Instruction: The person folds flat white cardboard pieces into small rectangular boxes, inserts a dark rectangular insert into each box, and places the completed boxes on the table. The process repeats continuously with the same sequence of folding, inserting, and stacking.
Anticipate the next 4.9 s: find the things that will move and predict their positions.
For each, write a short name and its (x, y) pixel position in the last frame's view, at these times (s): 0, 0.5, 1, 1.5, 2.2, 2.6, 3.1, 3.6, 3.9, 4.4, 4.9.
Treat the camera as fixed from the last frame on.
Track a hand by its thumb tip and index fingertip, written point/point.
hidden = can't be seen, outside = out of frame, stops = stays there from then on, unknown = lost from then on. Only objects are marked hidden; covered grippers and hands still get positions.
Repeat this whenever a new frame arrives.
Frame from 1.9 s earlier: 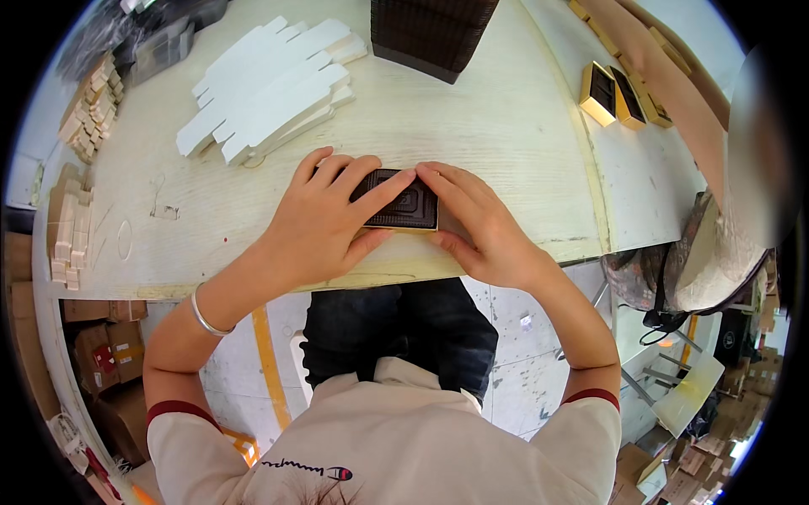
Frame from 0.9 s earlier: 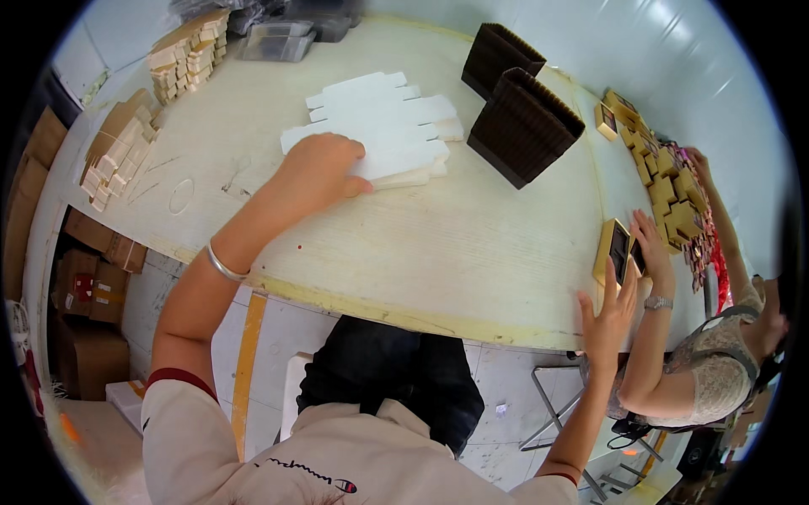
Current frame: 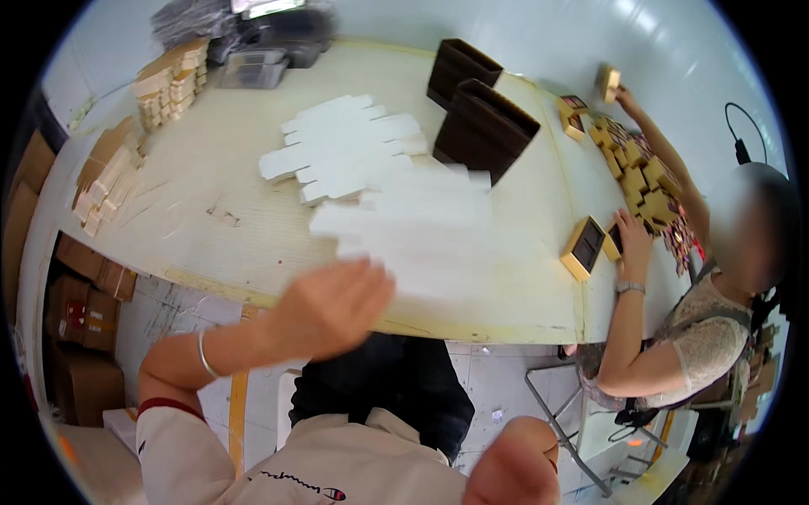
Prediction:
white and gold cardboard box blank: (411, 234) (423, 270) (419, 274) (434, 299) (416, 303) (414, 309) (409, 298) (417, 283) (415, 279) (414, 270) (406, 279)
left hand: (370, 297)/(385, 284) (402, 327)/(411, 310) (392, 306)/(402, 299) (402, 311)/(405, 275) (391, 270)/(414, 260) (385, 279)/(409, 272) (383, 279)/(411, 260) (383, 320)/(407, 305) (387, 321)/(390, 310) (403, 309)/(402, 303) (403, 329)/(399, 321)
right hand: outside (435, 322)/(442, 299) (443, 326)/(444, 320) (410, 334)/(424, 276) (437, 324)/(433, 306) (425, 354)/(418, 340) (443, 308)/(435, 294) (412, 332)/(420, 313) (426, 323)/(424, 307) (423, 311)/(419, 298) (421, 344)/(412, 323)

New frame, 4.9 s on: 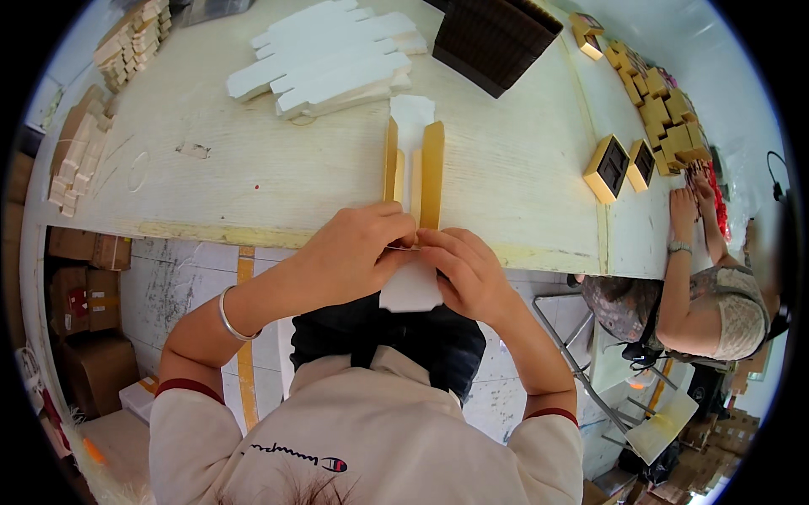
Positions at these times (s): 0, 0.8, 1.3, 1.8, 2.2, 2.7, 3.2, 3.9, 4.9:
white and gold cardboard box blank: (412, 193) (415, 182) (418, 193) (426, 197) (432, 206) (434, 185) (428, 179) stops
left hand: (410, 255)/(405, 245) (403, 230)/(415, 197) (392, 255)/(392, 246) (392, 256)/(396, 250) (387, 246)/(385, 236) (401, 248)/(411, 225) (429, 236)/(422, 227) (428, 223)/(430, 197) (388, 232)/(398, 227)
right hand: (431, 270)/(420, 247) (413, 256)/(419, 233) (423, 262)/(426, 249) (435, 260)/(438, 253) (447, 255)/(444, 230) (475, 246)/(466, 207) (440, 234)/(448, 226) (438, 234)/(446, 215) (437, 247)/(429, 232)

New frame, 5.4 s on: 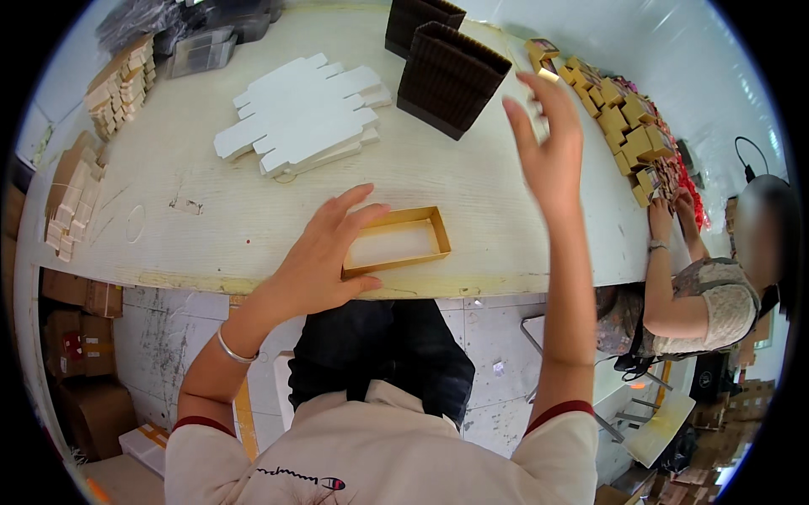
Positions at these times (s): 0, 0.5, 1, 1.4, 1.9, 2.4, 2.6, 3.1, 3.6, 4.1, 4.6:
white and gold cardboard box blank: (396, 241) (392, 239) (388, 244) (388, 244) (387, 250) (394, 247) (390, 248) (380, 250) (382, 244) (575, 181) (581, 179)
dark brown plastic insert: hidden (455, 43) (431, 193) (390, 230) (385, 233) (392, 234) (390, 236) (382, 240) (382, 237) (581, 177) (587, 176)
left hand: (374, 279)/(381, 213) (376, 276)/(375, 204) (383, 283)/(354, 185) (367, 260)/(370, 209) (361, 257)/(368, 210) (371, 277)/(395, 203) (368, 275)/(388, 202) (359, 277)/(381, 210) (371, 288)/(398, 237) unknown
right hand: (510, 100)/(520, 79) (484, 64)/(494, 73) (471, 144)/(470, 158) (444, 239)/(436, 202) (428, 252)/(421, 219) (432, 262)/(424, 228) (433, 270)/(421, 229) (418, 280)/(408, 240) (414, 285)/(407, 249) (537, 188)/(545, 156) (352, 148)/(348, 118)

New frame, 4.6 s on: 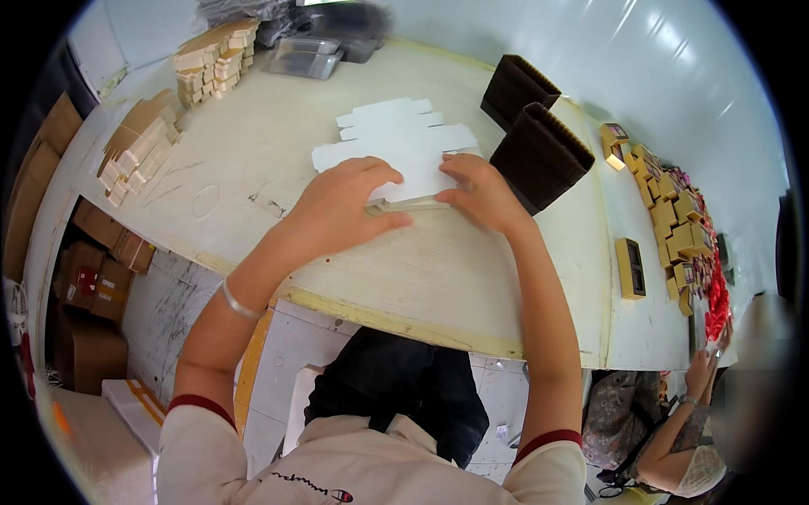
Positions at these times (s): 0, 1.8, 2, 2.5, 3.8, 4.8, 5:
white and gold cardboard box blank: (394, 151) (456, 286) (454, 299) (451, 341) (476, 303) stops
left hand: (398, 218)/(393, 186) (432, 312)/(434, 291) (440, 329)/(436, 299) (420, 302)/(437, 306) (421, 385)/(452, 311) (455, 351)/(460, 341) (449, 351)/(449, 345)
right hand: (440, 198)/(442, 169) (468, 318)/(463, 299) (460, 322)/(457, 288) (475, 384)/(471, 367) (472, 356)/(468, 336) (472, 352)/(469, 317) (482, 376)/(464, 329)

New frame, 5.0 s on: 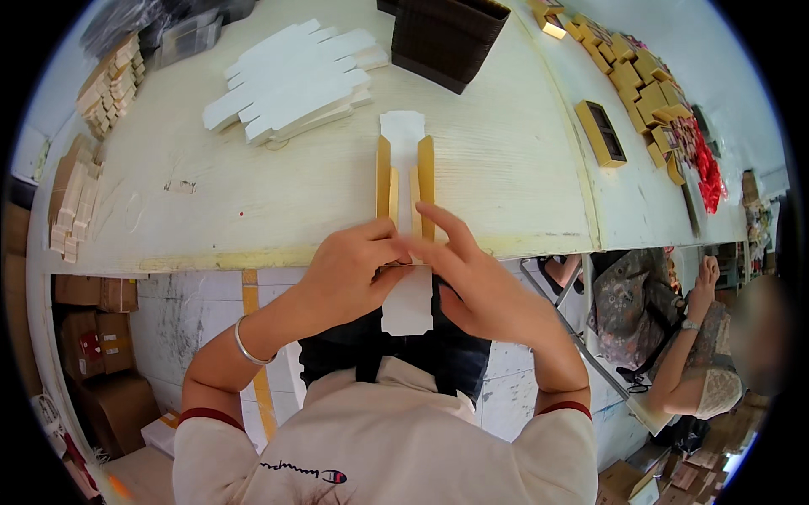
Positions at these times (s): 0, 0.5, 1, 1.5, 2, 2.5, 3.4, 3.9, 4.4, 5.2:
left hand: (404, 270)/(400, 264) (407, 266)/(410, 231) (404, 258)/(402, 247) (395, 263)/(399, 251) (384, 229)/(392, 218) (360, 270)/(377, 250) (399, 267)/(397, 258) (393, 251)/(400, 218) (398, 260)/(394, 248) (362, 164)/(364, 165)
right hand: (451, 290)/(406, 240) (418, 263)/(425, 228) (414, 265)/(416, 247) (418, 271)/(423, 260) (428, 242)/(434, 234) (436, 274)/(428, 255) (437, 287)/(416, 264) (413, 256)/(415, 239) (414, 259)/(416, 253) (403, 270)/(419, 262)

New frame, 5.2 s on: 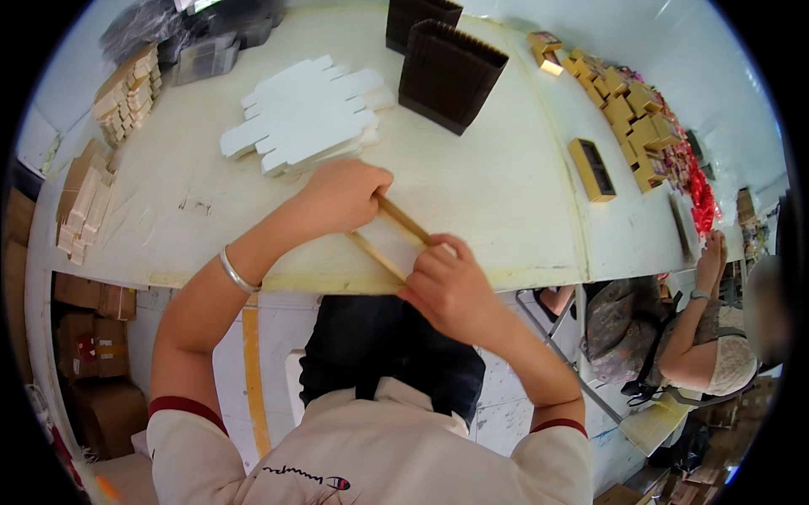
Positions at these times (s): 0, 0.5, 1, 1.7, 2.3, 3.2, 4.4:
white and gold cardboard box blank: (394, 240) (398, 251) (403, 254) (421, 259) (412, 258) (398, 261) (389, 236)
dark brown plastic insert: hidden hidden (473, 36) (423, 250) (413, 251) (400, 253) (390, 231)
left hand: (368, 199)/(370, 200) (346, 248)/(368, 219) (378, 291)/(389, 211) (397, 291)/(401, 216) (391, 292)/(392, 207) (366, 287)/(387, 219) (401, 290)/(406, 217)
right hand: (403, 297)/(418, 291) (465, 159)/(472, 133) (490, 75)/(502, 71) (444, 212)/(452, 196) (448, 289)/(432, 243) (436, 299)/(426, 248) (411, 304)/(415, 255)

